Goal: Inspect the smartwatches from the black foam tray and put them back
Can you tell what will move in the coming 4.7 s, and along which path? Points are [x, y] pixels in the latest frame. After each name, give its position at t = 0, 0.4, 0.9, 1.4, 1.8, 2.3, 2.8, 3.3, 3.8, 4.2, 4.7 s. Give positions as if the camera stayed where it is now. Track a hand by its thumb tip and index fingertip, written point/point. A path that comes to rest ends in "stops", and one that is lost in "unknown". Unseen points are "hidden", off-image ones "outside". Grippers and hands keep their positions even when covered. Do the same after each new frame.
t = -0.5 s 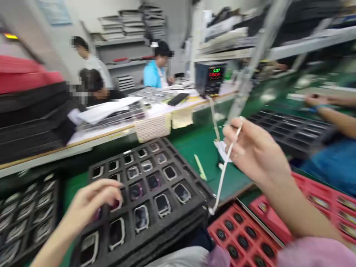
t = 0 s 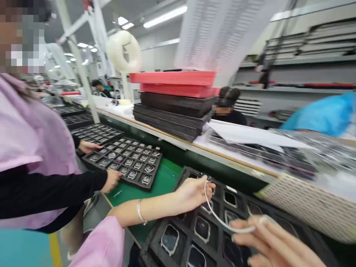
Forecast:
black charging puck with white cable: [210, 180] [201, 186] [200, 188] [205, 197] [200, 199] [200, 198] [201, 198] [201, 197] [209, 204] [207, 202] hidden
silver-cased smartwatch: [192, 177] [192, 177] [191, 180] [205, 198] [201, 200] [201, 203] [200, 205] [194, 177] [194, 182] stops
silver-cased smartwatch: [206, 189] [206, 189] [206, 189] [206, 189] [206, 189] [206, 189] [206, 189] [207, 189] [207, 189] [213, 192] [205, 204]
left hand: [209, 173]/[210, 182] [203, 186]/[197, 193] [204, 191]/[204, 194] [211, 206]/[212, 198] [208, 201]/[207, 203] [207, 203]/[206, 207] [207, 205]/[207, 206] [209, 210]/[208, 205] [216, 215]/[213, 212] [213, 215]/[212, 211] [212, 207]/[211, 210]

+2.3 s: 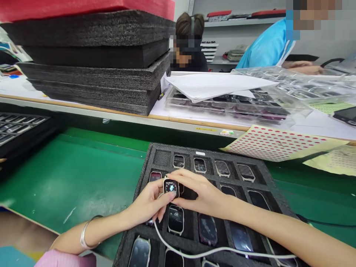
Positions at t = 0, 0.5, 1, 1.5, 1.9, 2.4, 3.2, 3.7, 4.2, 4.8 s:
black charging puck with white cable: [170, 184] [171, 183] [171, 182] [180, 189] [178, 187] hidden hidden [180, 195] [187, 191] hidden
silver-cased smartwatch: [171, 188] [172, 190] [162, 154] [163, 159] stops
silver-cased smartwatch: [179, 161] [179, 161] [179, 161] [179, 161] [183, 171] [175, 193] [177, 196] [185, 163] stops
silver-cased smartwatch: [200, 165] [200, 165] [200, 165] [200, 165] [200, 165] [200, 165] [200, 165] [200, 165] [201, 165] [184, 192]
left hand: [177, 192]/[178, 191] [178, 192]/[179, 188] [181, 198]/[180, 186] [189, 205]/[186, 196] [186, 205]/[185, 194] [184, 196]/[183, 192] [185, 200]/[186, 196] [189, 212]/[189, 199] [199, 212]/[195, 203] [192, 198]/[190, 197]
right hand: [176, 199]/[165, 179] [175, 203]/[167, 179] [159, 161]/[157, 153] [181, 167]/[177, 158] [184, 180]/[179, 168] [181, 202]/[172, 185] [181, 211]/[173, 187] [188, 172]/[183, 156] [202, 173]/[199, 162] [186, 201]/[180, 184]

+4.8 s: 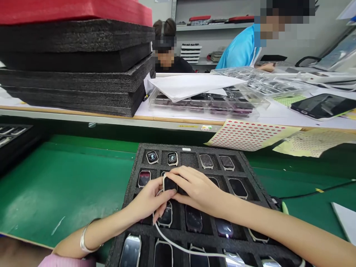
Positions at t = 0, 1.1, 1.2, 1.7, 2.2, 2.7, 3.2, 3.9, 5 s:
black charging puck with white cable: hidden hidden hidden hidden [174, 190] [203, 186] [197, 186] hidden hidden
silver-cased smartwatch: [170, 185] [171, 192] [171, 193] [171, 193] [187, 161] stops
silver-cased smartwatch: [206, 161] [206, 161] [206, 161] [206, 161] [209, 162] [212, 163] [200, 185] [197, 190] [202, 204]
left hand: [177, 189]/[176, 189] [178, 198]/[176, 195] [179, 199]/[176, 196] [180, 199]/[177, 197] [183, 198]/[181, 199] [217, 204]/[213, 196] [216, 200]/[209, 192] [212, 197]/[203, 198] [207, 213]/[206, 213]
right hand: [173, 193]/[166, 178] [173, 202]/[167, 184] [173, 202]/[167, 184] [174, 204]/[167, 186] [192, 169]/[187, 156] [212, 170]/[205, 157] [204, 198]/[196, 179] [200, 197]/[192, 180] [216, 209]/[201, 192]

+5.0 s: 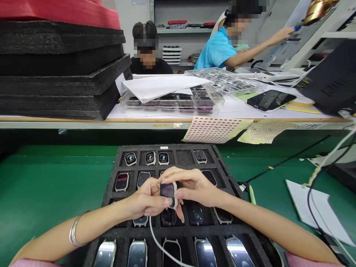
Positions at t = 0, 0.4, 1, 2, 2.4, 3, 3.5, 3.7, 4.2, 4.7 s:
black charging puck with white cable: hidden hidden hidden hidden hidden [170, 182] [175, 182] [181, 183] [175, 185] hidden
silver-cased smartwatch: [169, 194] [169, 192] [168, 187] [171, 181] [170, 184] [187, 152] [187, 157] stops
silver-cased smartwatch: [200, 156] [200, 156] [200, 156] [200, 156] [200, 156] [200, 156] [202, 157] [205, 157] [180, 183] [178, 188]
left hand: [171, 202]/[173, 203] [174, 198]/[175, 205] [174, 192]/[170, 194] [176, 192]/[176, 183] [175, 192]/[174, 192] [175, 190]/[177, 190] [184, 192]/[180, 193] [189, 193]/[184, 193] [185, 194]/[184, 188] [185, 200]/[184, 201]
right hand: [177, 197]/[164, 184] [178, 193]/[164, 178] [170, 196]/[162, 173] [172, 189]/[167, 171] [171, 191]/[166, 176] [185, 163]/[182, 150] [204, 164]/[197, 154] [206, 164]/[202, 154] [181, 193]/[175, 177] [180, 199]/[174, 182]

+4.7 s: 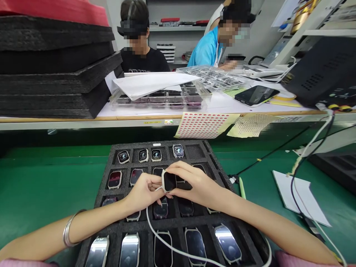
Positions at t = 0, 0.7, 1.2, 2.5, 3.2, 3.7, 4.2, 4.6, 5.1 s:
black charging puck with white cable: hidden hidden hidden [169, 180] hidden hidden hidden hidden [170, 189]
silver-cased smartwatch: [169, 181] [168, 185] [168, 189] [195, 152] stops
silver-cased smartwatch: [200, 170] [200, 170] [200, 170] [204, 171] [169, 182] [171, 189] [171, 190] [173, 190] [203, 178]
left hand: [175, 191]/[175, 192] [177, 196]/[174, 193] [177, 199]/[174, 193] [175, 190]/[174, 185] [174, 193]/[172, 190] [177, 201]/[176, 194] [178, 201]/[176, 195] [178, 200]/[176, 195] [177, 198]/[172, 190]
right hand: [171, 191]/[165, 175] [171, 193]/[164, 181] [172, 197]/[165, 182] [204, 176]/[200, 163] [172, 192]/[166, 176] [171, 204]/[167, 182] [172, 203]/[168, 182] [175, 200]/[172, 180] [194, 186]/[190, 172]

